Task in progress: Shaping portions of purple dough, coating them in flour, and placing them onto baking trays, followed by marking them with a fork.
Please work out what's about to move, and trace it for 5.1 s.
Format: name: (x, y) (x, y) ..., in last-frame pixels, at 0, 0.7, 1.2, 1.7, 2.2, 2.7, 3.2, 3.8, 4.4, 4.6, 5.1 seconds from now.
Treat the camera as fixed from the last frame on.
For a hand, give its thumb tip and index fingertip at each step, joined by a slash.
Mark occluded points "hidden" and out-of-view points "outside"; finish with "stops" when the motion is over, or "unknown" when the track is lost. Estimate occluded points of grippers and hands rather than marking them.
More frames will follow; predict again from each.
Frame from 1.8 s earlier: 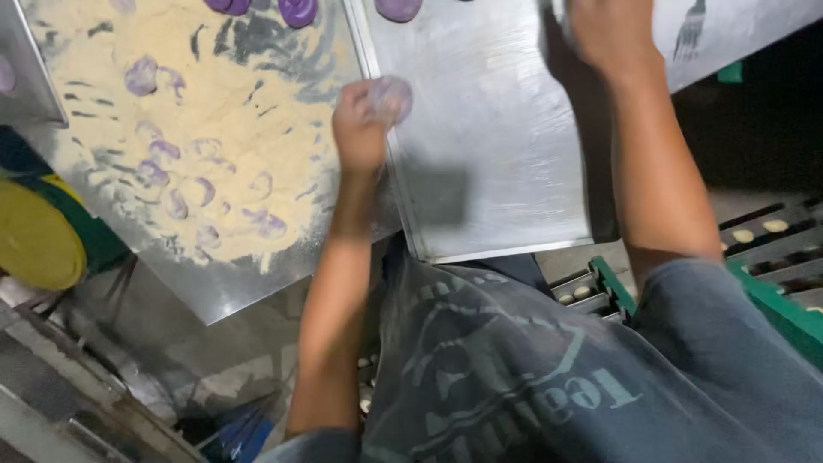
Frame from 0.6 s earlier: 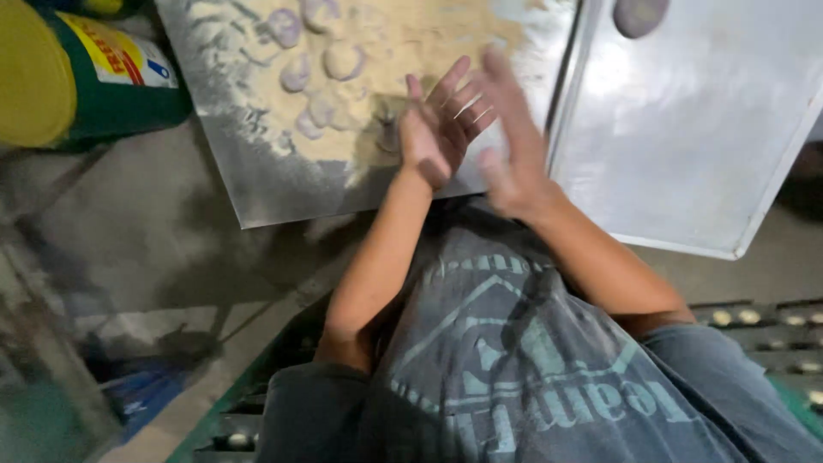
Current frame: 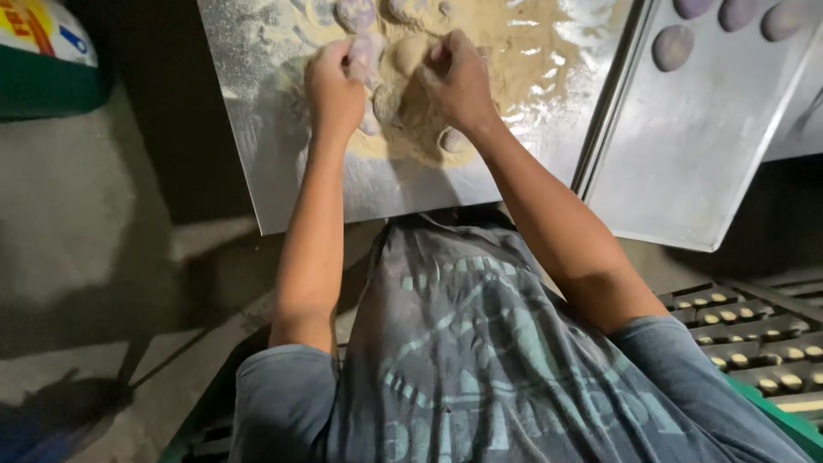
purple dough piece: (360, 59) (415, 64) (411, 43) (538, 32) (703, 56) (710, 51) stops
purple dough piece: (437, 57) (509, 24) (516, 37) (621, 69) (749, 70) (756, 64) stops
purple dough piece: hidden hidden hidden hidden hidden hidden hidden (383, 104) (412, 105) (405, 101) (428, 89)
purple dough piece: hidden hidden hidden hidden hidden hidden (474, 120) (454, 142) (465, 116) (489, 97) (541, 106)
left hand: (364, 58)/(357, 46) (415, 66)/(404, 45) (416, 56)/(406, 31) (561, 38)/(548, 11) (718, 56)/(725, 29) (719, 107)/(746, 54) (556, 96)/(579, 94) (388, 111)/(372, 94) (409, 110)/(405, 87) (398, 100)/(397, 88) (453, 89)/(423, 34)
right hand: (425, 68)/(440, 54) (544, 14)/(521, 24) (525, 36)/(524, 8) (675, 82)/(650, 57) (771, 85)/(797, 64) (746, 107)/(778, 65) (662, 124)/(663, 82) (458, 147)/(475, 135) (467, 115)/(468, 79) (477, 95)/(489, 83) (555, 112)/(558, 86)

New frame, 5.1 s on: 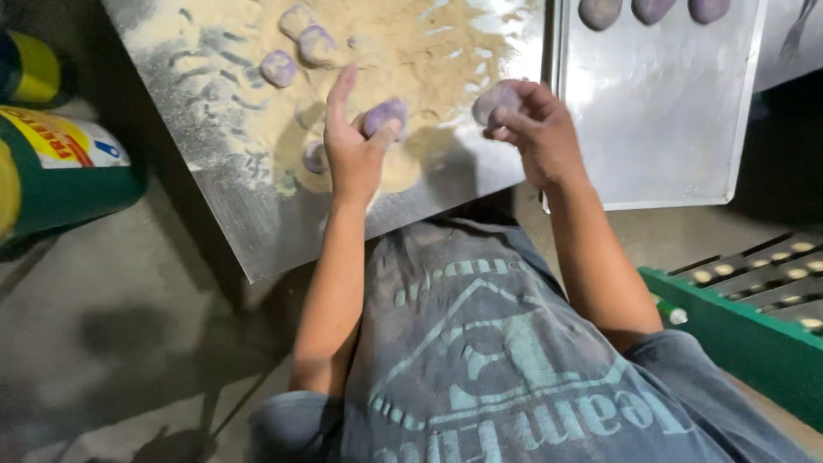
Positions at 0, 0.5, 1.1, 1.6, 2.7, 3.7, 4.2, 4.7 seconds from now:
purple dough piece: (385, 121) (498, 86) (616, 55) (602, 61) stops
purple dough piece: (496, 108) (631, 100) (675, 48) (658, 54) stops
purple dough piece: hidden hidden hidden hidden (264, 105) (415, 107) (599, 127) (606, 123)
purple dough piece: hidden hidden hidden hidden hidden (656, 89) (682, 78) (709, 66)
left hand: (400, 118)/(361, 76) (529, 82)/(518, 55) (632, 60)/(640, 23) (640, 90)/(642, 44) (256, 111)/(249, 93) (431, 108)/(408, 86) (624, 130)/(611, 106) (619, 127)/(612, 100)
right hand: (505, 114)/(504, 87) (646, 96)/(652, 81) (707, 41)/(727, 30) (746, 34)/(739, 19) (308, 48)/(321, 42) (669, 83)/(679, 74) unknown

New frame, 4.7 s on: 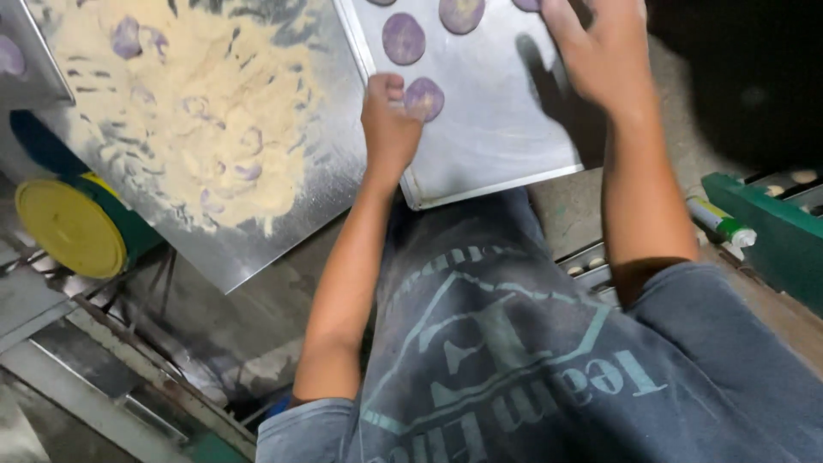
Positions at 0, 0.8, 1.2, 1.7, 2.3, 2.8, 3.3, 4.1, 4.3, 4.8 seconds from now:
purple dough piece: (423, 99) (374, 95) stops
purple dough piece: hidden hidden (129, 238) (86, 249) (59, 249) (224, 180) (383, 90) (398, 83) stops
purple dough piece: hidden hidden (195, 191) (45, 266) (142, 201) (321, 159) (451, 57) (466, 54) stops
left hand: (418, 109)/(396, 85) (251, 203)/(242, 184) (177, 217)/(156, 211) (150, 228)/(126, 205) (117, 217)/(87, 202) (266, 163)/(261, 142) (398, 80)/(394, 54) (434, 128)/(427, 75) (332, 144)/(317, 110) (172, 156)/(150, 128)

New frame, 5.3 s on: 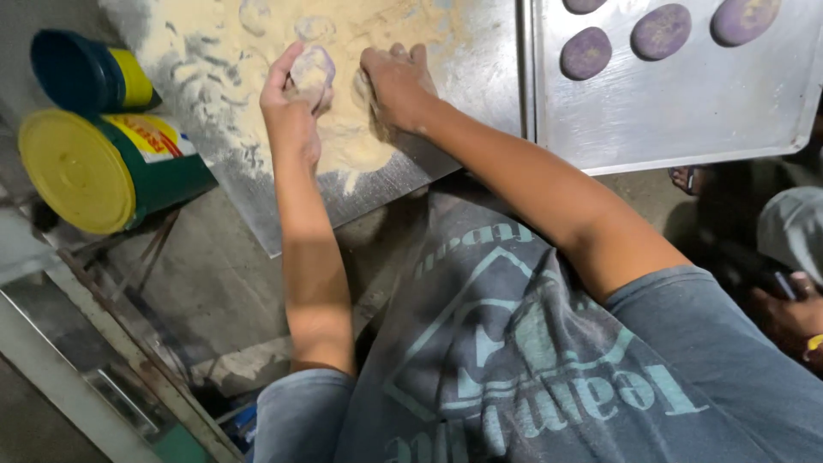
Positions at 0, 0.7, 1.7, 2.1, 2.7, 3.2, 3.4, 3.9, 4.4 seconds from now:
purple dough piece: (311, 71) (349, 67) (441, 69) (626, 125) (640, 87) stops
purple dough piece: hidden (404, 36) (553, 92) (622, 131) (683, 94) (742, 59) stops
purple dough piece: hidden hidden hidden hidden hidden hidden outside (289, 23) (486, 21)
left hand: (314, 86)/(297, 48) (349, 80)/(330, 45) (436, 86)/(417, 41) (586, 145)/(588, 114) (592, 141)/(607, 110) (316, 8)/outside (288, 16)/outside (309, 29)/outside (444, 52)/(429, 18)
right hand: (373, 101)/(370, 66) (411, 57)/(403, 30) (582, 95)/(594, 77) (654, 120)/(684, 106) (643, 142)/(665, 84) (468, 74)/(476, 32) (485, 99)/(490, 79) (356, 73)/(354, 0) (488, 12)/outside

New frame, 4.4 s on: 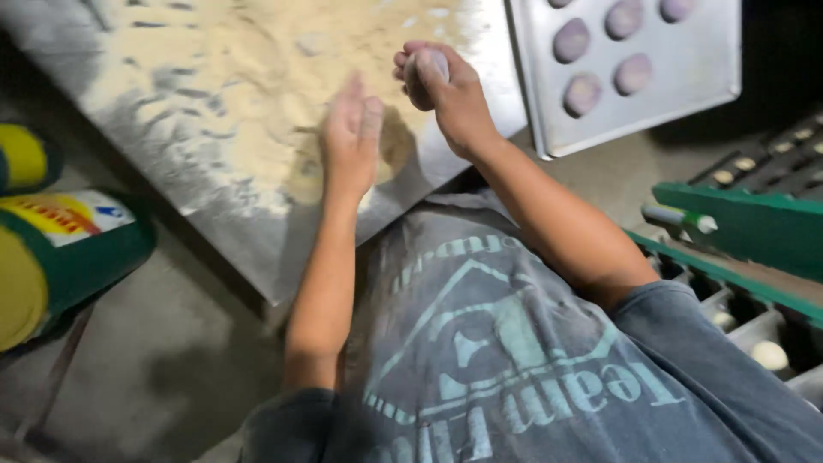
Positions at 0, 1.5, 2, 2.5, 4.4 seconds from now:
purple dough piece: (426, 75) outside stops
left hand: (383, 104)/(364, 76) (501, 150)/(484, 142) (470, 282)/(454, 275) (443, 242)/(442, 242) (410, 230)/(413, 233)

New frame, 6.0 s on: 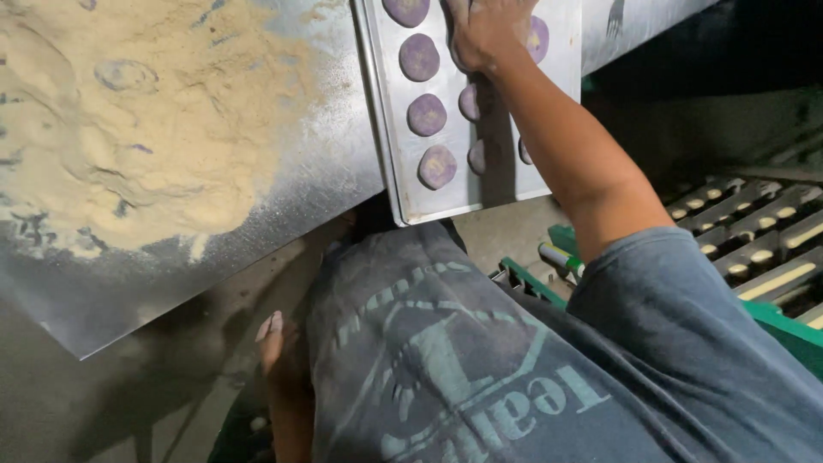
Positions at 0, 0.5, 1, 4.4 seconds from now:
left hand: (277, 311)/(281, 309) (279, 307)/(285, 299) (279, 302)/(280, 302) (282, 292)/(285, 289)

